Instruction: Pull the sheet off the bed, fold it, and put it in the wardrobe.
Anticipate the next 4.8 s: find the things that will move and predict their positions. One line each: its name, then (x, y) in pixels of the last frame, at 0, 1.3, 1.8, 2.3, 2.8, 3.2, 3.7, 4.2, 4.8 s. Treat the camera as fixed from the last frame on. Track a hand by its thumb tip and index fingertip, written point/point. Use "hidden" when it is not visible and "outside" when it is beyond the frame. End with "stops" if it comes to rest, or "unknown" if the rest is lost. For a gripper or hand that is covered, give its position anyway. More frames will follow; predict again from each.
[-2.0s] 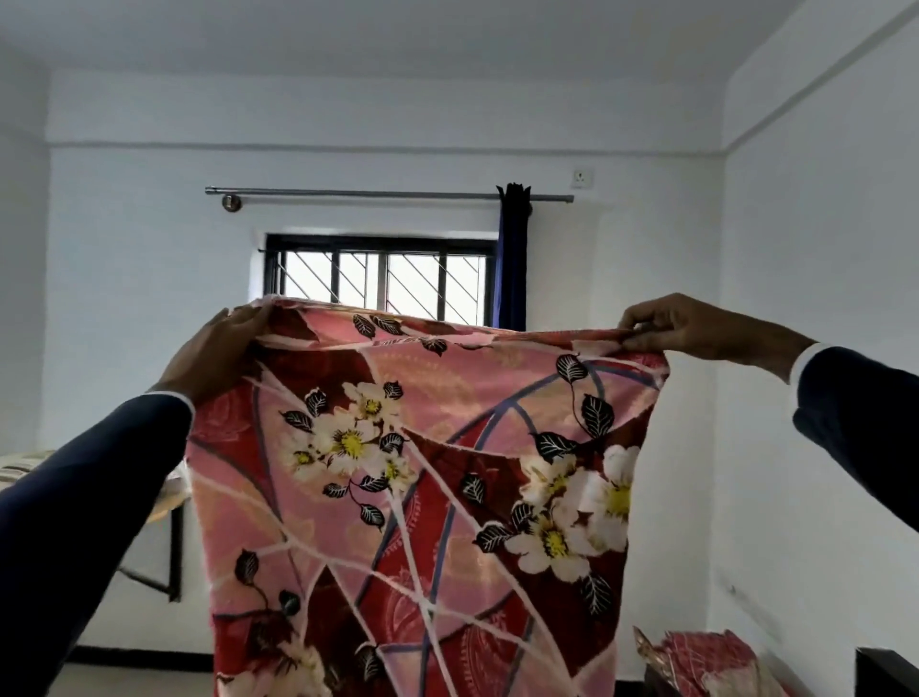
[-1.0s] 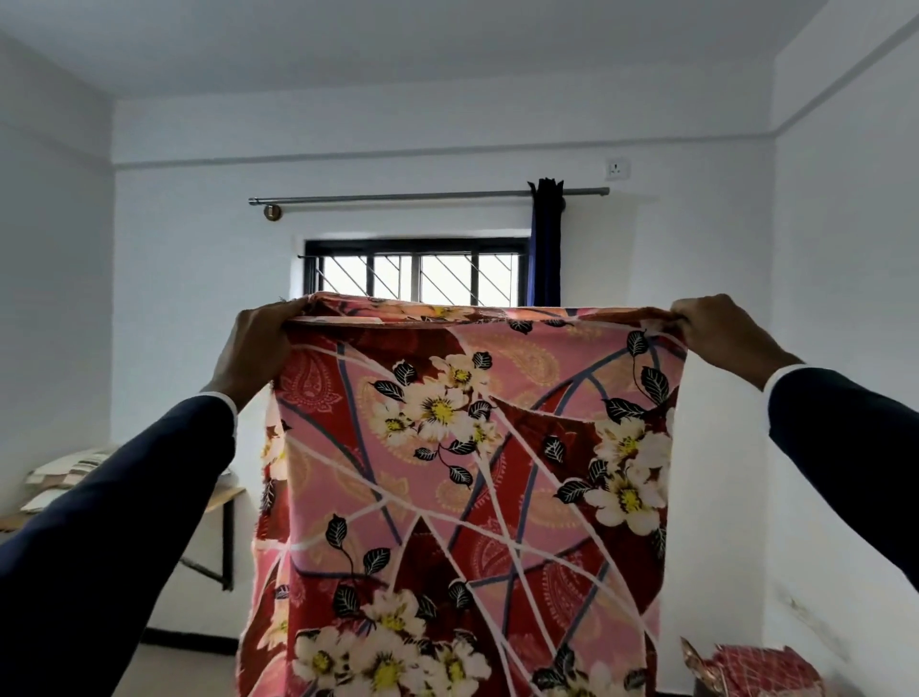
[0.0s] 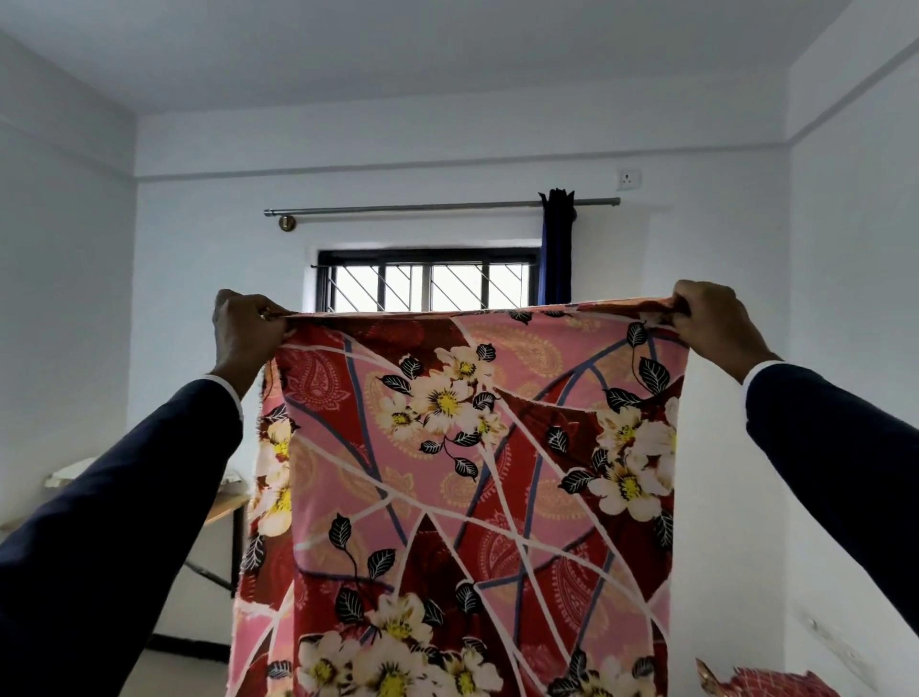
pink floral bed sheet: (467, 506) (470, 510) (482, 496) (522, 430) (543, 279) (524, 175) (430, 440) (417, 664) outside
left hand: (292, 326)/(284, 315) (306, 351)/(317, 335) (321, 327)/(318, 320) (388, 212)/(355, 193) (400, 40)/(391, 21) outside (300, 202)/(294, 163) (349, 461)/(352, 442) (344, 641)/(347, 629)
right hand: (676, 315)/(680, 315) (710, 339)/(685, 342) (686, 318)/(681, 324) (635, 183)/(731, 130) outside outside (561, 194)/(664, 109) (545, 467)/(575, 428) (536, 644)/(550, 630)

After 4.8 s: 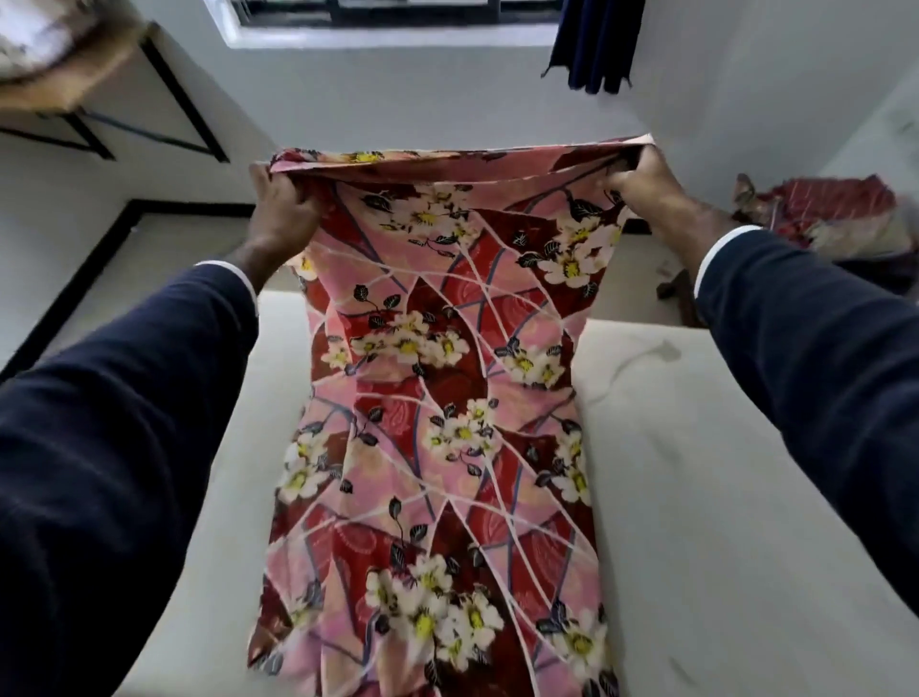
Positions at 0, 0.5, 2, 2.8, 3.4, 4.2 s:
pink floral bed sheet: (438, 431) (439, 557) (458, 552) (467, 524) (450, 601) (440, 638)
left hand: (314, 204)/(316, 187) (301, 542)/(295, 509) (405, 478)/(399, 462) (393, 426)/(410, 383) (363, 535)/(368, 526) outside
right hand: (595, 182)/(616, 161) (610, 518)/(634, 458) (555, 462)/(538, 439) (553, 405)/(550, 396) (584, 544)/(558, 529) outside

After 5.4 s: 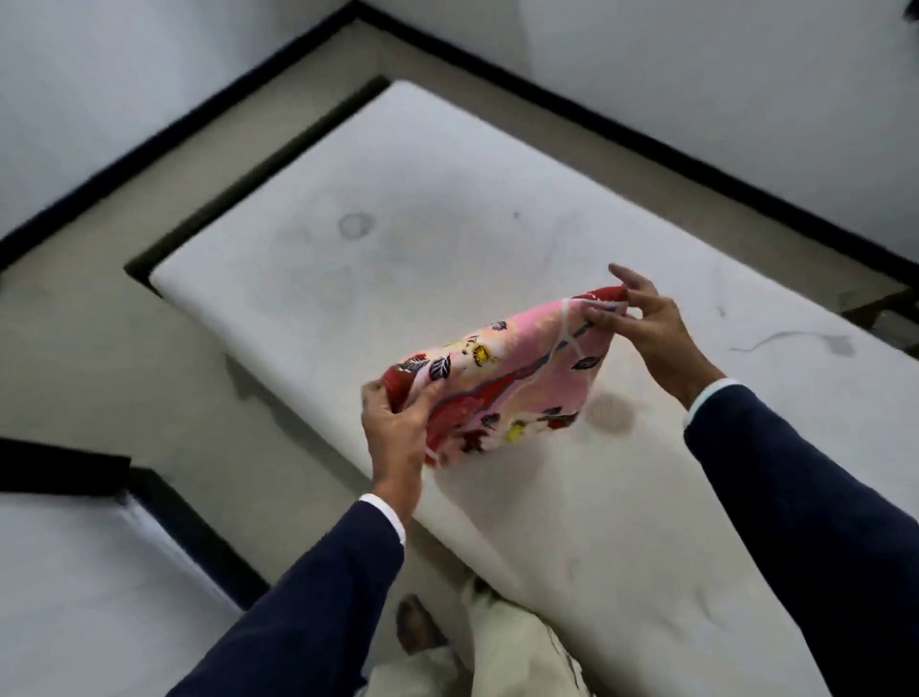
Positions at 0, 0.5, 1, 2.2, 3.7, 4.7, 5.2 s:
pink floral bed sheet: (505, 381) (534, 326) (508, 393) (555, 351) outside hidden hidden
left hand: (443, 383)/(411, 374) (455, 274)/(426, 247) (460, 378)/(424, 337) (474, 333)/(462, 313) unknown
right hand: (589, 314)/(589, 298) (675, 243)/(658, 230) (581, 357)/(602, 351) (601, 360)/(607, 356) unknown

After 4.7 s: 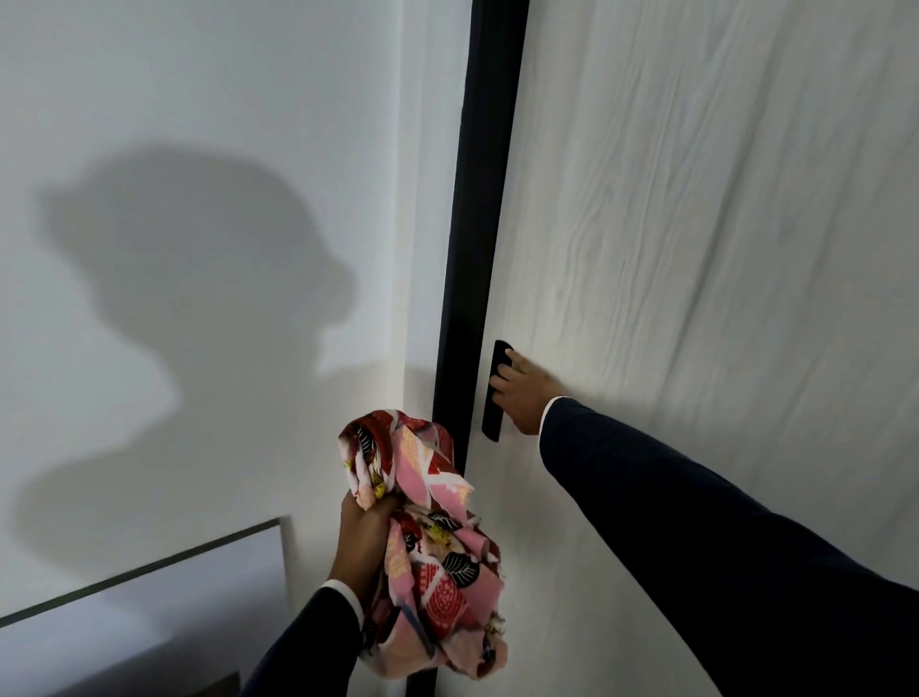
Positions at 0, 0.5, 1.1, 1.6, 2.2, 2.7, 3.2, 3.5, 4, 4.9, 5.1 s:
pink floral bed sheet: (427, 546) (437, 546) (505, 440) (585, 438) (657, 457) (659, 461) (631, 442) (631, 428) (632, 415) stops
light wood-grain sliding wardrobe door: (704, 316) (707, 335) (764, 350) (835, 484) (835, 484) (835, 484) (835, 484) (835, 484) outside outside outside
left hand: (400, 499)/(405, 475) (405, 496)/(408, 471) (472, 387)/(475, 367) (587, 388)/(596, 370) (640, 440)/(644, 431) (596, 450)/(628, 443) (602, 442)/(604, 423) (624, 445)/(631, 439) outside (802, 532)/(826, 472) (716, 505)/(723, 433)
right hand: (513, 407)/(503, 394) (508, 416)/(510, 401) (612, 468)/(605, 457) (631, 478)/(645, 446) (688, 471)/(777, 476) (633, 476)/(661, 469) (615, 453)/(645, 439) (630, 476)/(649, 456) outside (808, 569)/(854, 501) (730, 520)/(737, 450)

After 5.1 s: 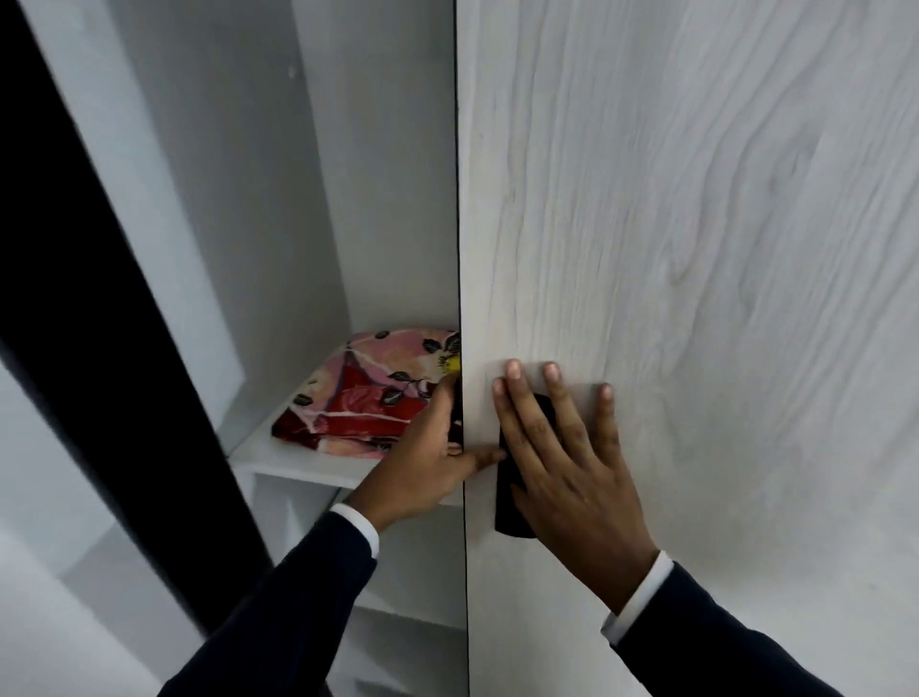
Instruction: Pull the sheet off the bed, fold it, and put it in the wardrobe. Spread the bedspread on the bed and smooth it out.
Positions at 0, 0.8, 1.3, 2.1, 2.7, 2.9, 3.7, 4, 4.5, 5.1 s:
light wood-grain sliding wardrobe door: (689, 345) (430, 295) (358, 275) (353, 618) stops
left hand: (512, 445)/(490, 363) (274, 423)/(237, 363) (204, 410)/(157, 355) (131, 607)/(38, 560) unknown
right hand: (527, 449)/(512, 382) (269, 419)/(262, 342) (241, 417)/(211, 352) (196, 554)/(162, 456) unknown

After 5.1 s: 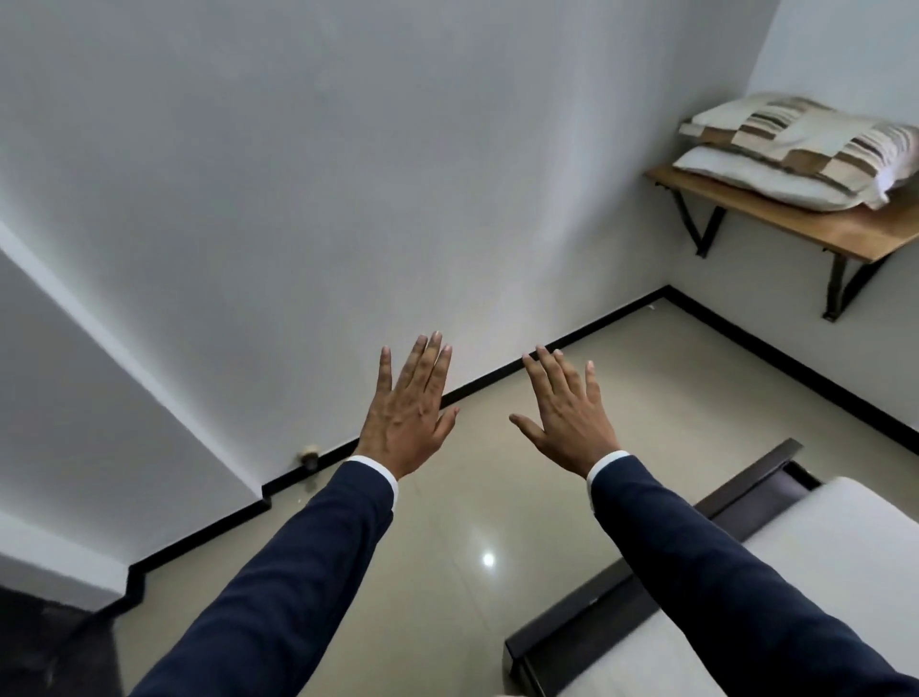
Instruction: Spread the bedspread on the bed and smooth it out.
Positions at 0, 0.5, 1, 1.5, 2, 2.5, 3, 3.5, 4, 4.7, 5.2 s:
left hand: (453, 401)/(439, 346) (498, 280)/(500, 246) (632, 222)/(645, 197) (790, 193)/(821, 173) outside outside outside unknown
right hand: (513, 415)/(531, 358) (543, 293)/(568, 261) (668, 234)/(704, 206) (825, 216)/(883, 199) outside outside outside unknown

